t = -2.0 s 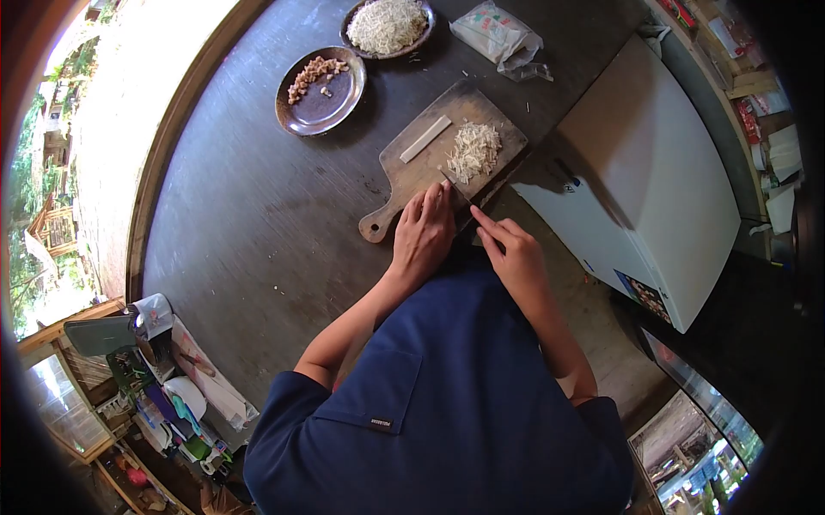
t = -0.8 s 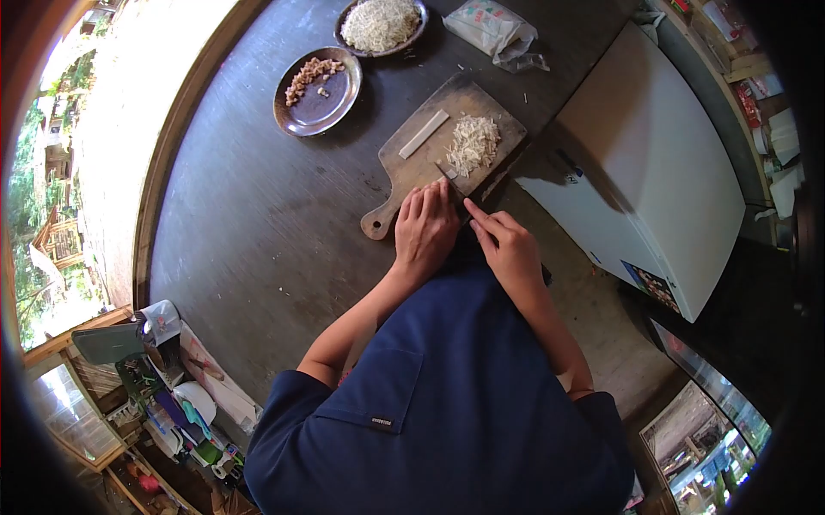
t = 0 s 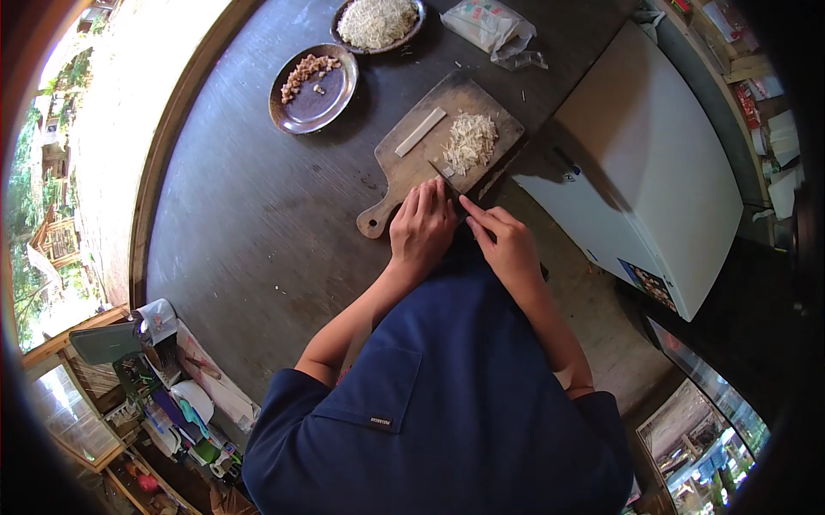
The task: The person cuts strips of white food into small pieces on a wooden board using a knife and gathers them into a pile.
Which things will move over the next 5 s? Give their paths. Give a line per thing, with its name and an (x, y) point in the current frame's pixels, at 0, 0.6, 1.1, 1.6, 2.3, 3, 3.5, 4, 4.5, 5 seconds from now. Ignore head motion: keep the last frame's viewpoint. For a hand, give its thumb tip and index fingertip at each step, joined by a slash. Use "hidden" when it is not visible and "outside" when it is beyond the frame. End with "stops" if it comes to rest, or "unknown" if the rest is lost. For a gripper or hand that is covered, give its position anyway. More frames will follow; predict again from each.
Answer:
small kitchen knife: (450, 184) (457, 187) (453, 181) (469, 190) (467, 195) (454, 182) (456, 185) (457, 189) (459, 194) (454, 185)
left hand: (447, 203)/(438, 178) (446, 205)/(440, 177) (447, 206)/(441, 178) (428, 205)/(436, 178) stops

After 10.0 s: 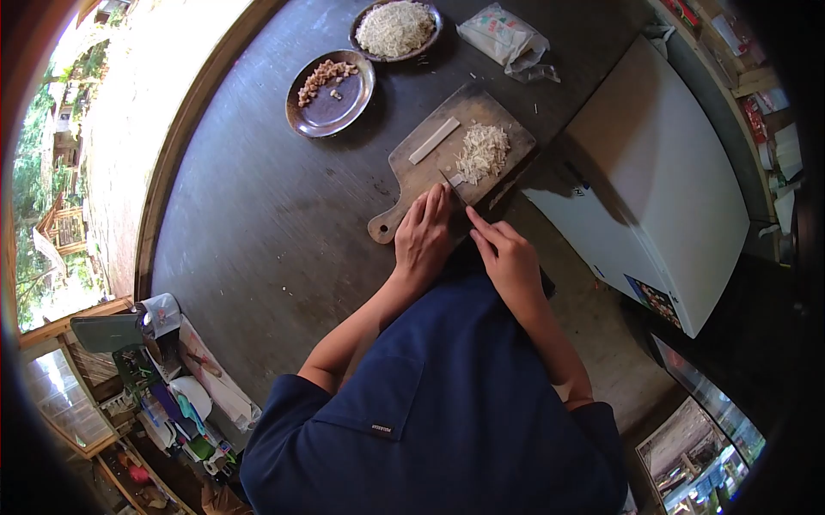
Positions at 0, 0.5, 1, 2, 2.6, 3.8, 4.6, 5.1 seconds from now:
right hand: (471, 234)/(466, 207) (474, 241)/(469, 214) (480, 244)/(473, 217) (472, 237)/(467, 209) (475, 246)/(470, 218) (476, 250)/(471, 220) (477, 250)/(472, 222) (472, 243)/(467, 215)

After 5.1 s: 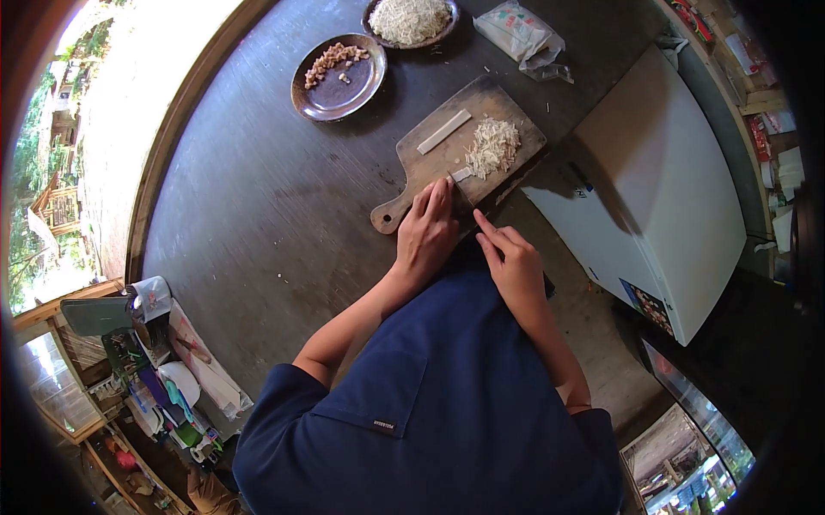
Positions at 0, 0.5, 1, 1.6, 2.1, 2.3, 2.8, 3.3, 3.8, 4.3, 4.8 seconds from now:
right hand: (478, 238)/(474, 210) (474, 234)/(470, 206) (472, 233)/(468, 203) (477, 240)/(473, 213) (472, 232)/(468, 205) (475, 242)/(471, 214) (471, 237)/(467, 210) (467, 232)/(462, 203) (471, 243)/(466, 214) (466, 244)/(464, 215) (460, 239)/(458, 211)

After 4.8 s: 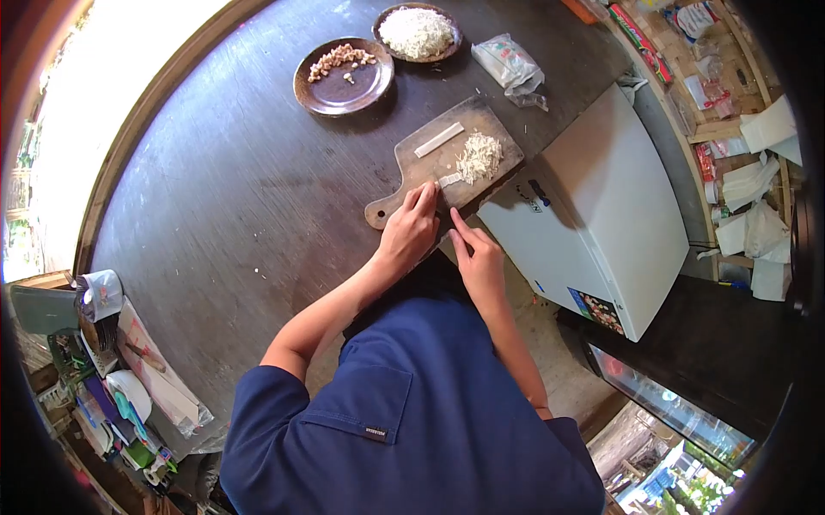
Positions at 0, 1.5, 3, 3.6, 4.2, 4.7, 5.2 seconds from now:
small kitchen knife: (447, 201) (447, 208) (444, 210) (440, 199) (445, 207) (450, 198) (463, 206)
left hand: (434, 223)/(434, 190) (426, 217)/(431, 185) (428, 219)/(430, 186) (426, 223)/(429, 188) (427, 213)/(429, 188) (421, 201)/(425, 188) (438, 201)/(447, 184)
right hand: (452, 235)/(452, 210) (450, 243)/(452, 217) (447, 245)/(448, 219) (443, 236)/(444, 210) (451, 242)/(452, 216) (463, 230)/(459, 209) (468, 239)/(470, 216)

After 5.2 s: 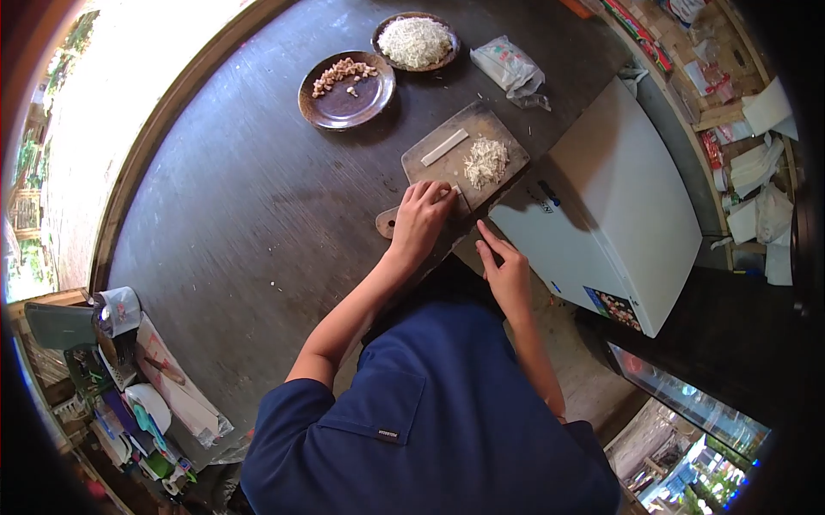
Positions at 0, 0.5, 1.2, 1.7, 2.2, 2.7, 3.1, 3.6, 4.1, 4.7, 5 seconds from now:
small kitchen knife: (472, 211) (470, 214) (467, 208) (469, 211) (465, 204) (471, 211) (473, 207) (482, 201) (483, 205) (470, 191) (473, 198)
right hand: (478, 243)/(479, 221) (475, 247)/(476, 224) (474, 239)/(474, 216) (475, 242)/(474, 219) (472, 234)/(470, 210) (484, 245)/(481, 221) (488, 239)/(484, 213) (495, 227)/(490, 204) (496, 237)/(492, 212) (483, 225)/(479, 201) (484, 233)/(481, 208)

